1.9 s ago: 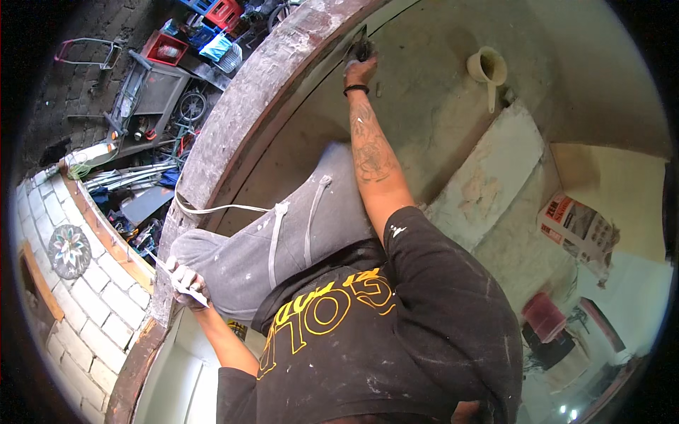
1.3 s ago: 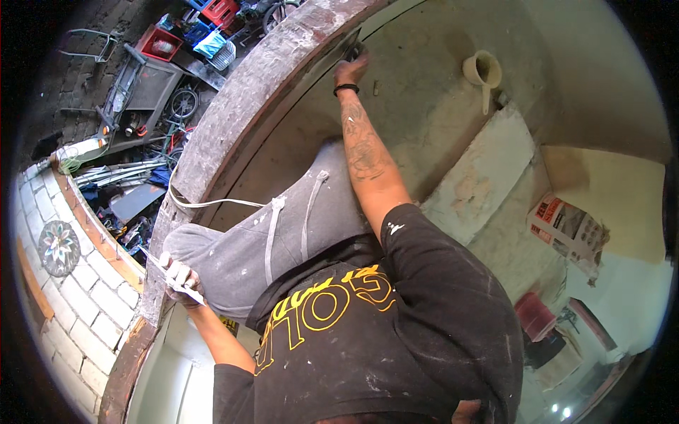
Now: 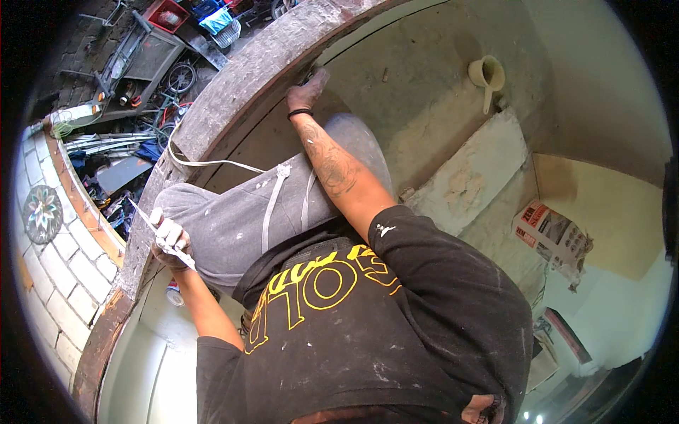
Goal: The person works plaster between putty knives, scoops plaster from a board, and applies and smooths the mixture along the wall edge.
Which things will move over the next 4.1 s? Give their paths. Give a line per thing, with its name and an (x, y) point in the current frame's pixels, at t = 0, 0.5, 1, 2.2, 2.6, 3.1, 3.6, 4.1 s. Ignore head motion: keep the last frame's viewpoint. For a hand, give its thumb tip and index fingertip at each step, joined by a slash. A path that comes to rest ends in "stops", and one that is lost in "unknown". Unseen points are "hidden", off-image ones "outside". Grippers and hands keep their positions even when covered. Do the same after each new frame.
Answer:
plaster-coated steel putty knife: (307, 76) (311, 119) (260, 192) (251, 169) (263, 177) (273, 179) (240, 239) (340, 91)
shiny steel putty knife: (162, 234) (200, 190) (191, 229) (181, 267) (183, 275) (185, 271) (201, 261) (195, 225)
left hand: (159, 242)/(154, 224) (185, 206)/(176, 186) (190, 237)/(177, 222) (179, 275)/(170, 268) (178, 286)/(171, 277) (180, 282)/(172, 272) (200, 274)/(190, 254) (187, 244)/(181, 221)
right hand: (300, 84)/(317, 68) (324, 149)/(332, 110) (295, 195)/(249, 196) (270, 155)/(247, 173) (283, 158)/(254, 178) (290, 158)/(268, 176) (271, 238)/(229, 230) (345, 88)/(342, 75)

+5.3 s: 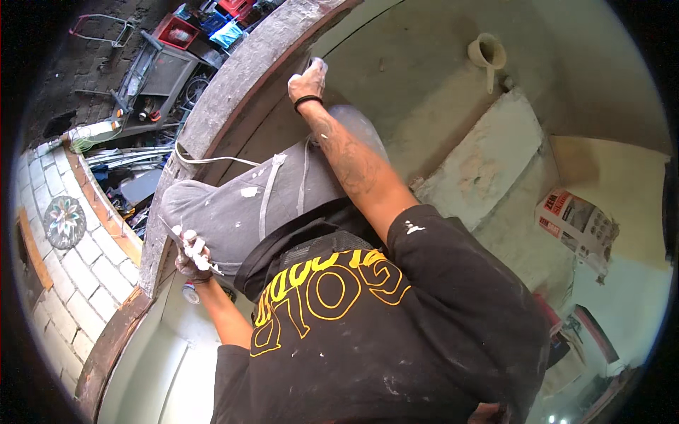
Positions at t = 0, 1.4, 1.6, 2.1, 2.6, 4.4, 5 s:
plaster-coated steel putty knife: (311, 66) (340, 61) (340, 58) (331, 50) (303, 74) (362, 50) (350, 45)
left hand: (182, 256)/(176, 227) (182, 261)/(178, 238) (183, 262)/(178, 238) (182, 263)/(178, 241) (182, 258)/(178, 238) (181, 263)/(178, 243) (180, 264)/(178, 245)
right hand: (306, 75)/(315, 63) (346, 54)/(344, 56) (347, 52)/(346, 52) (333, 53)/(334, 48) (307, 77)/(311, 63) (372, 43)/(369, 41) (358, 37)/(361, 34)

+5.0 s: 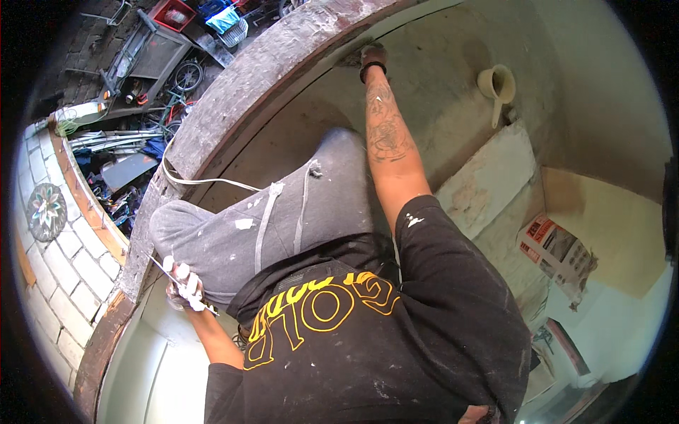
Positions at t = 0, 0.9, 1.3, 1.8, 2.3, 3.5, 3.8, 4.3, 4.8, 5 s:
plaster-coated steel putty knife: (356, 55) (320, 204) (218, 340) (231, 214) (177, 255) (297, 121) (297, 111) (295, 108) (292, 106) (291, 103)
shiny steel putty knife: (185, 284) (198, 209) (189, 284) (156, 284) (160, 260) (149, 157) stops
left hand: (173, 291)/(168, 270) (182, 238)/(180, 213) (186, 290)/(177, 270) (153, 306)/(147, 284) (152, 268)/(151, 260) (130, 166)/(132, 176) (132, 164)/(136, 163) stops
right hand: (367, 48)/(369, 44) (335, 229)/(350, 177) (249, 321)/(212, 353) (266, 212)/(215, 216) (224, 236)/(159, 261) (309, 120)/(313, 109) (305, 105)/(305, 101) (299, 102)/(300, 104) (287, 103)/(294, 97) (291, 98)/(296, 94)

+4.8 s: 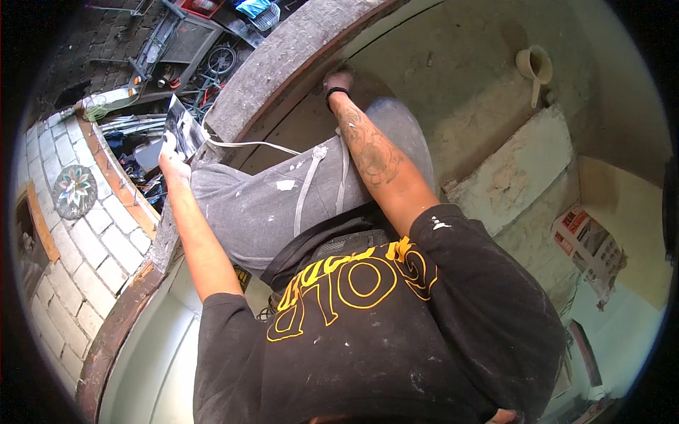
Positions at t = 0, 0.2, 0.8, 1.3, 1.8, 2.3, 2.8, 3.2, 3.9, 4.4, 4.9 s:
plaster-coated steel putty knife: (333, 78) (332, 75) (317, 78) (348, 83) (344, 76) (342, 66) (346, 58) (355, 95) (347, 80) (374, 72) (537, 160)
shiny steel putty knife: (185, 128) (185, 127) (186, 123) (186, 126) (187, 128) (188, 129) (188, 127) (187, 127) (185, 129) (183, 121) (233, 164)
left hand: (168, 132)/(174, 129) (170, 131)/(175, 131) (170, 130)/(177, 125) (171, 132)/(176, 128) (171, 134)/(176, 129) (172, 136)/(176, 130) (172, 135)/(178, 129) (172, 134)/(177, 128) (172, 134)/(179, 128) (167, 131)/(169, 123) (213, 183)/(215, 163)
right hand: (328, 75)/(335, 70) (333, 69)/(337, 66) (329, 68)/(337, 62) (360, 69)/(358, 65) (350, 67)/(351, 64) (338, 63)/(340, 58) (334, 62)/(345, 56) (359, 96)/(374, 76) (355, 72)/(357, 70) (388, 72)/(386, 62) (541, 182)/(563, 149)

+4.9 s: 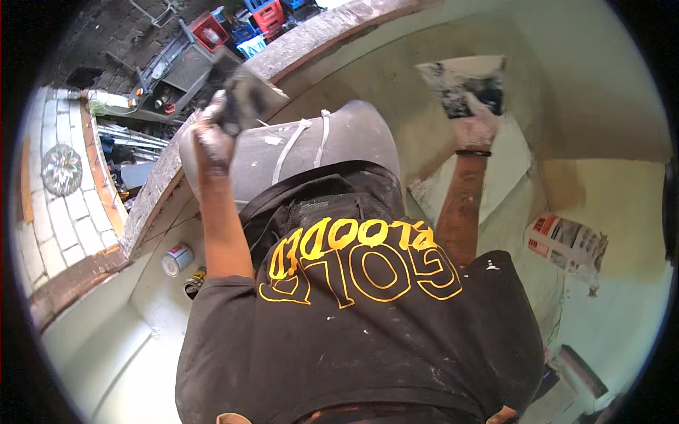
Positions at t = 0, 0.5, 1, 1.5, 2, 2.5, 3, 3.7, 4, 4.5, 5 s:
plaster-coated steel putty knife: (465, 85) (413, 77) (463, 206) (452, 199) (449, 187) (320, 78) (294, 105) (251, 92) (249, 106) (243, 64) (247, 55)
shiny steel putty knife: (242, 93) (240, 117) (209, 116) (221, 130) (257, 120) (247, 109) (234, 124) (231, 101) (237, 97) (208, 106) (188, 111)
left hand: (223, 103)/(228, 91) (217, 119)/(233, 105) (226, 137)/(205, 119) (234, 145)/(220, 126) (236, 124)/(242, 113) (241, 106)/(240, 97) (224, 123)/(226, 111) (221, 100)/(228, 93) (235, 95)/(237, 96) (193, 111)/(196, 106) (177, 109)/(182, 107)
right hand: (473, 99)/(482, 74) (420, 94)/(426, 78) (467, 222)/(469, 210) (450, 206)/(451, 198) (450, 189)/(452, 177) (331, 104)/(342, 58) (314, 113)/(276, 103) (280, 78)/(240, 87) (282, 92)/(244, 102) (259, 78)/(234, 59) (280, 61)/(235, 66)

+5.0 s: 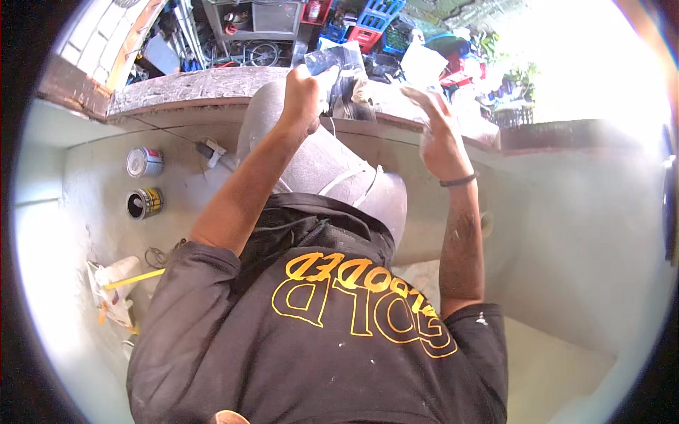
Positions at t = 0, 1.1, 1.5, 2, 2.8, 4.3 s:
plaster-coated steel putty knife: (422, 104) (367, 155) (360, 148) (350, 146) (362, 139) (372, 145)
shiny steel putty knife: (339, 79) (211, 78) (213, 75) (209, 77) stops
left hand: (337, 68)/(338, 71) (214, 66)/(221, 68) (213, 69)/(214, 75) (208, 71)/(211, 75) stops
right hand: (432, 131)/(410, 101) (382, 158)/(386, 156) (368, 147)/(369, 145) (359, 150)/(359, 148) (370, 139)/(371, 140) (375, 146)/(375, 146)

